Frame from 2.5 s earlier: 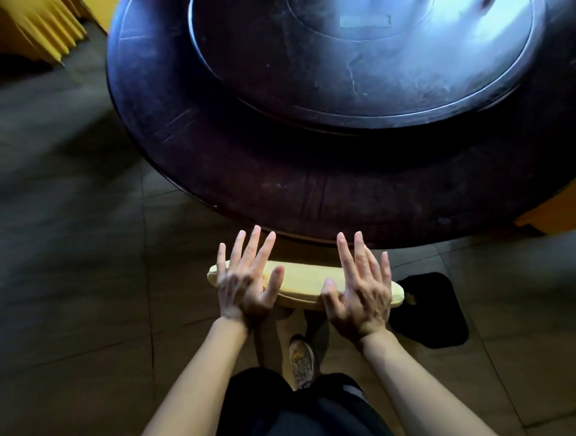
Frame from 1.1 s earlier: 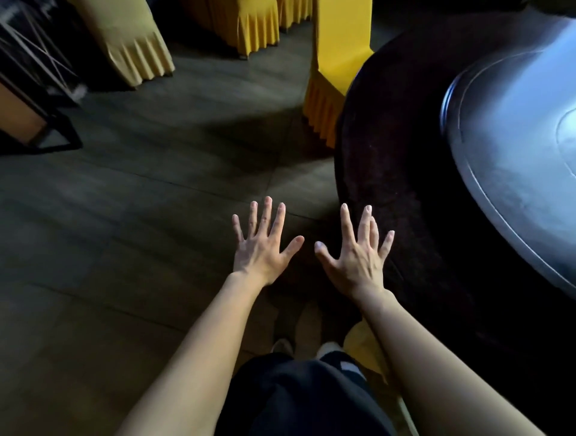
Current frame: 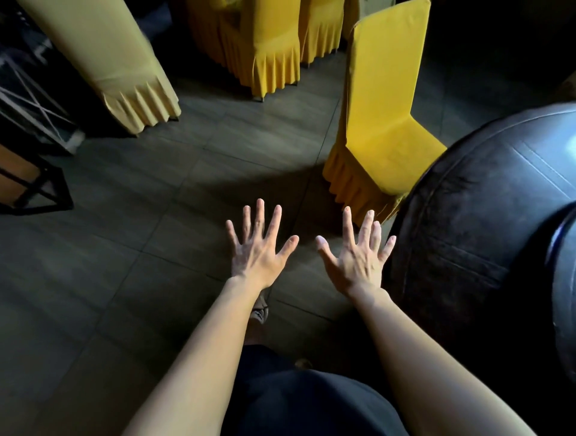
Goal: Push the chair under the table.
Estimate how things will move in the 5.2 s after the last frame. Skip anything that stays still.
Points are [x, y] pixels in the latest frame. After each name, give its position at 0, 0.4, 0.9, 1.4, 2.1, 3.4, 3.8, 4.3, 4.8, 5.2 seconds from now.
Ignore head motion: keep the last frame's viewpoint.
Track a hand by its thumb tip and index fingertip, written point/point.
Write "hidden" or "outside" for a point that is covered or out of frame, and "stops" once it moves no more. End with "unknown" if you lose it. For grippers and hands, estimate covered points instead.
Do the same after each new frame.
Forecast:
yellow covered chair: [380, 130] [380, 130] [380, 130] [380, 130] [380, 130] [396, 93] [406, 88] [417, 80] [440, 82] [456, 94]
left hand: [293, 236]/[275, 204] [276, 128]/[267, 114] [301, 55]/[295, 47] [332, 0]/outside outside [413, 15]/[423, 28] [424, 19]/[435, 31] [429, 25]/[445, 33] [462, 41]/[475, 55] [487, 69]/[501, 82]
right hand: [320, 237]/[349, 209] [305, 129]/[336, 113] [328, 59]/[356, 53] [352, 8]/[376, 9] [381, 4]/[396, 19] [395, 17]/[388, 40] [403, 24]/[395, 47] [410, 30]/[402, 53] [437, 45]/[431, 70] [457, 76]/[455, 99]

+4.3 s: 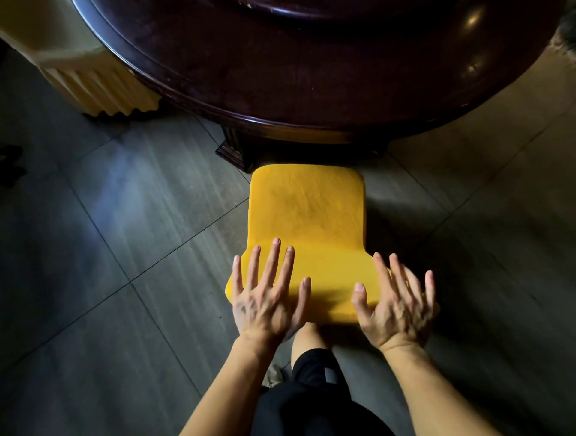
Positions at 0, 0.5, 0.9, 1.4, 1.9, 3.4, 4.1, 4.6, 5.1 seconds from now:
yellow covered chair: [311, 247] [318, 208] [332, 186] [359, 182] outside stops
left hand: [305, 277]/[287, 247] [305, 198]/[287, 178] [320, 136]/[303, 121] [359, 119]/[339, 111] [290, 108]/[262, 96] outside outside outside outside
right hand: [361, 282]/[381, 258] [351, 215]/[370, 196] [368, 152]/[384, 136] [406, 121]/[414, 104] [302, 113]/[317, 86] outside outside outside outside

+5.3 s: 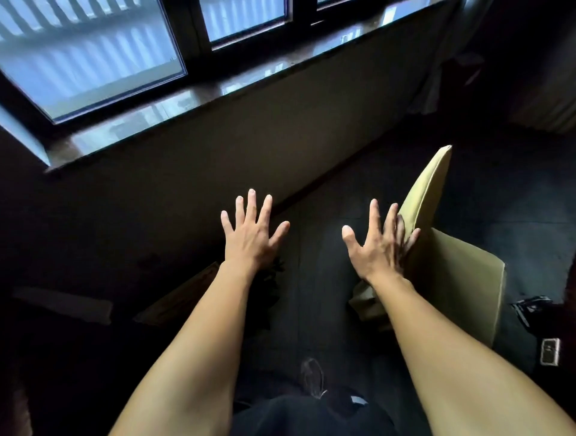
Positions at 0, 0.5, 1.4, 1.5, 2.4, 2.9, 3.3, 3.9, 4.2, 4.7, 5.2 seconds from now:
beige covered chair: [436, 252] [436, 252] [436, 252] [436, 252] [436, 252] [427, 257] [429, 260] [466, 282] [487, 296] [507, 320] [507, 325]
left hand: [284, 223]/[266, 197] [302, 164]/[287, 148] [380, 94]/[375, 82] [397, 92]/[395, 80] [441, 160]/[470, 166] [454, 171]/[466, 180] [463, 176]/[479, 185] [528, 202]/[544, 210] [569, 220]/outside outside outside
right hand: [347, 227]/[376, 201] [359, 174]/[383, 157] [422, 119]/[451, 115] [436, 118]/[466, 117] [422, 192]/[442, 213] [443, 186]/[467, 211] [444, 192]/[471, 217] [508, 222]/[541, 252] [549, 242]/outside outside outside

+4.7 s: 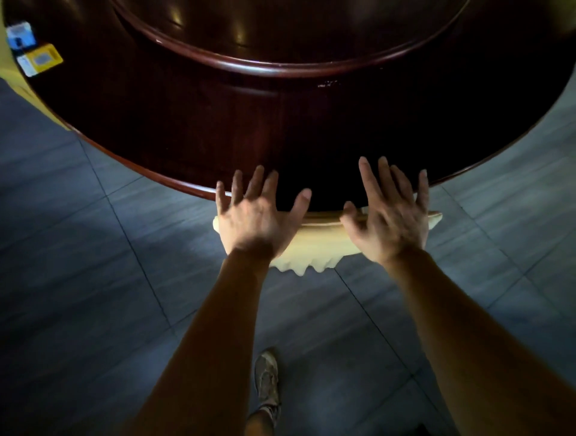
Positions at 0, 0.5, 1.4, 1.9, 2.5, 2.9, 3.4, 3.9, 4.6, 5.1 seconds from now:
beige covered chair: [320, 236] [319, 238] [273, 234] stops
left hand: [304, 190]/[273, 175] [309, 199]/[279, 180] [43, 214]/outside outside outside outside outside outside outside outside
right hand: [348, 202]/[368, 161] [347, 201]/[366, 161] [87, 122]/outside outside outside outside outside outside outside outside

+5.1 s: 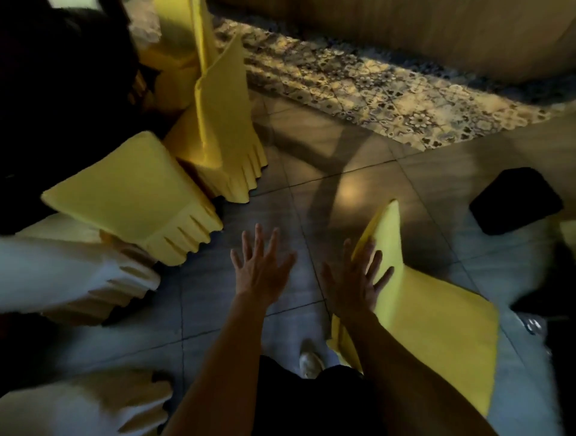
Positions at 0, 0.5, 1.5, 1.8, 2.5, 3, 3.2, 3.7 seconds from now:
yellow covered chair: [409, 310] [409, 310] [399, 317] [400, 318] [464, 346] [503, 371] [508, 376] [516, 379]
left hand: [294, 250]/[273, 227] [386, 244]/[395, 224] [398, 254]/[419, 256] [408, 258]/[428, 258] [508, 298]/[519, 294] outside outside outside
right hand: [325, 264]/[354, 239] [348, 255]/[377, 255] [375, 265]/[408, 300] [385, 274]/[419, 307] [488, 318]/[536, 359] outside outside outside

